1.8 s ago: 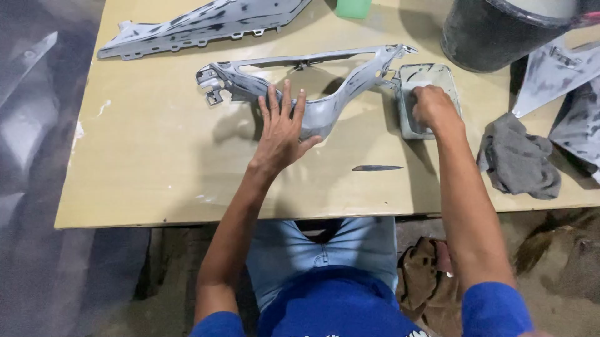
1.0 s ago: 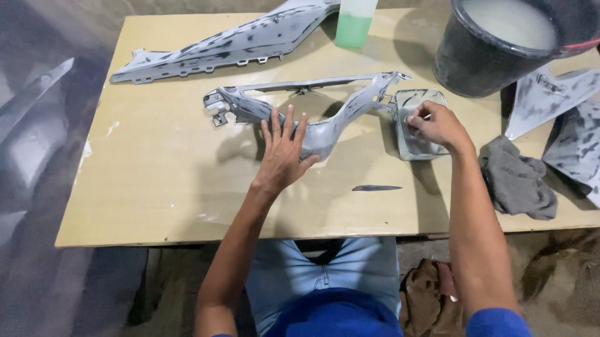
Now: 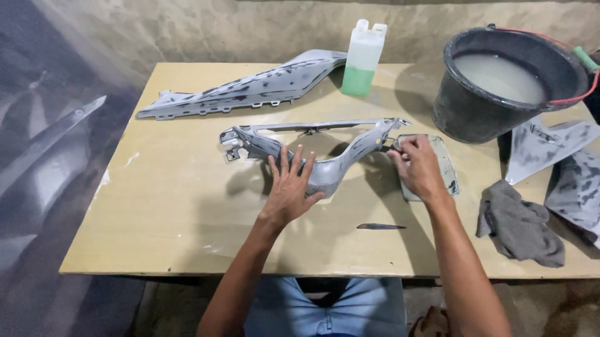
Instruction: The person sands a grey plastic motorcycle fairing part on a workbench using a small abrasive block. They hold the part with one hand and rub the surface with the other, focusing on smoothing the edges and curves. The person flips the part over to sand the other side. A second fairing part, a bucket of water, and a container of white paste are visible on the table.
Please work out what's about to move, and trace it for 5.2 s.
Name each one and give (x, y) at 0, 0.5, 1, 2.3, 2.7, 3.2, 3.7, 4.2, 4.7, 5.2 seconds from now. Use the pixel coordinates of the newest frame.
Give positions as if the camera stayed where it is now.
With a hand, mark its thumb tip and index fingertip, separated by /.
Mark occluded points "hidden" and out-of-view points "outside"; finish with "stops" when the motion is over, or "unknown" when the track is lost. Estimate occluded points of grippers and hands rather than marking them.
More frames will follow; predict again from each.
small piece of sandpaper: (393, 150) (337, 170) (331, 172) (332, 175) (335, 171) (342, 164) (328, 183) (336, 171) (340, 168) (329, 184)
right hand: (390, 154)/(397, 154) (345, 178)/(337, 167) (339, 184)/(328, 173) (342, 190)/(329, 179) (343, 186)/(330, 174) (344, 180)/(337, 165) (332, 201)/(324, 188) (344, 192)/(332, 174) (342, 187)/(335, 170) (335, 200)/(325, 188)

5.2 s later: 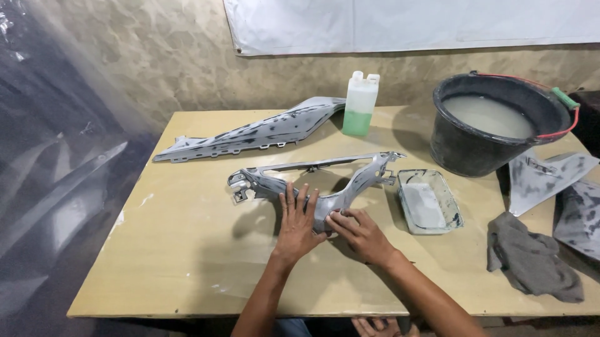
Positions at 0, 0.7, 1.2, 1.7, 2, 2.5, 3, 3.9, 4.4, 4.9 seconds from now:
small piece of sandpaper: (330, 216) (330, 215) (333, 206) (332, 204) (331, 206) (333, 207) (332, 203) (335, 192) (323, 210) (333, 191)
right hand: (337, 232)/(326, 220) (336, 231)/(326, 217) (342, 218)/(329, 208) (342, 215)/(328, 204) (342, 217)/(328, 208) (342, 217)/(330, 209) (339, 218)/(328, 205) (340, 205)/(331, 193) (326, 226)/(319, 214) (336, 205)/(328, 191)

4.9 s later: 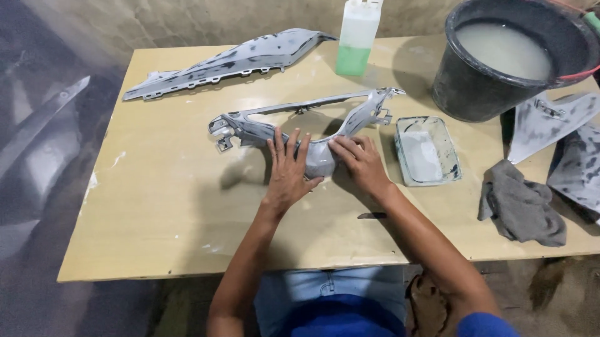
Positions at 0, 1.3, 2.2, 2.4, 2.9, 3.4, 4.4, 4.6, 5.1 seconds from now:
small piece of sandpaper: (332, 141) (325, 159) (330, 157) (323, 159) (337, 144) (322, 165) (325, 154) (328, 146) (324, 151)
left hand: (319, 181)/(310, 134) (318, 182)/(310, 136) (328, 176)/(313, 133) (332, 179)/(314, 132) (328, 179)/(317, 132) (326, 174)/(317, 133) (320, 181)/(315, 132) (322, 178)/(313, 130) (321, 176)/(315, 129)
right hand: (335, 157)/(327, 142) (332, 174)/(322, 161) (345, 171)/(330, 154) (336, 175)/(322, 158) (350, 166)/(336, 145) (326, 185)/(319, 164) (326, 179)/(319, 155) (332, 162)/(322, 147) (324, 176)/(320, 154)

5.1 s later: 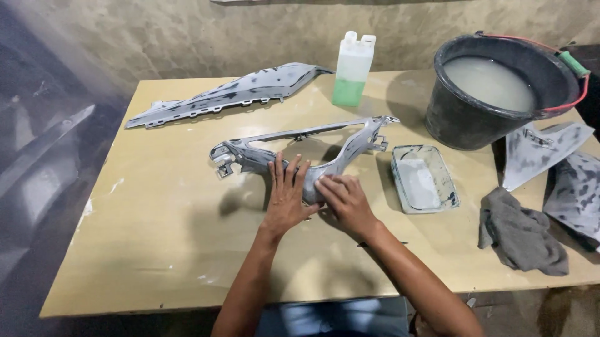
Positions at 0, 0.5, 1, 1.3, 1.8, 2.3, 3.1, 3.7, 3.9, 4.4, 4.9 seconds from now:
right hand: (319, 205)/(315, 184) (325, 196)/(316, 180) (333, 194)/(318, 181) (330, 197)/(325, 177) (328, 196)/(322, 179) (331, 191)/(321, 178) (320, 205)/(313, 190) (324, 201)/(315, 182) (325, 196)/(318, 174) (316, 209)/(310, 186) (323, 196)/(318, 175)

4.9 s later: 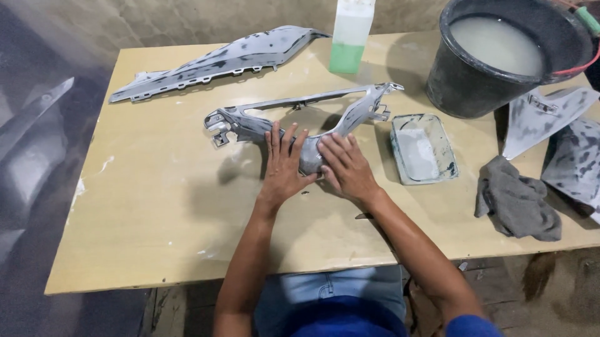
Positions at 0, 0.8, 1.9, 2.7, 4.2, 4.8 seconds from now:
small piece of sandpaper: (321, 141) (323, 145) (318, 149) (326, 136) (320, 157) (324, 142)
right hand: (322, 167)/(317, 144) (321, 173)/(318, 149) (317, 179)/(315, 151) (324, 161)/(323, 136) (324, 171)/(316, 159) (320, 170)/(321, 144)

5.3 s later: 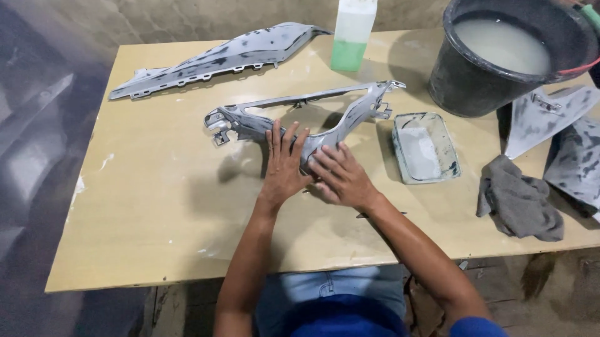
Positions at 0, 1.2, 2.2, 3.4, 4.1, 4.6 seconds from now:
small piece of sandpaper: (313, 157) (331, 140) (333, 136) (318, 159) (317, 158) (332, 139)
right hand: (316, 185)/(308, 162) (332, 166)/(320, 155) (330, 161)/(328, 141) (320, 182)/(317, 158) (321, 180)/(315, 159) (326, 166)/(325, 143)

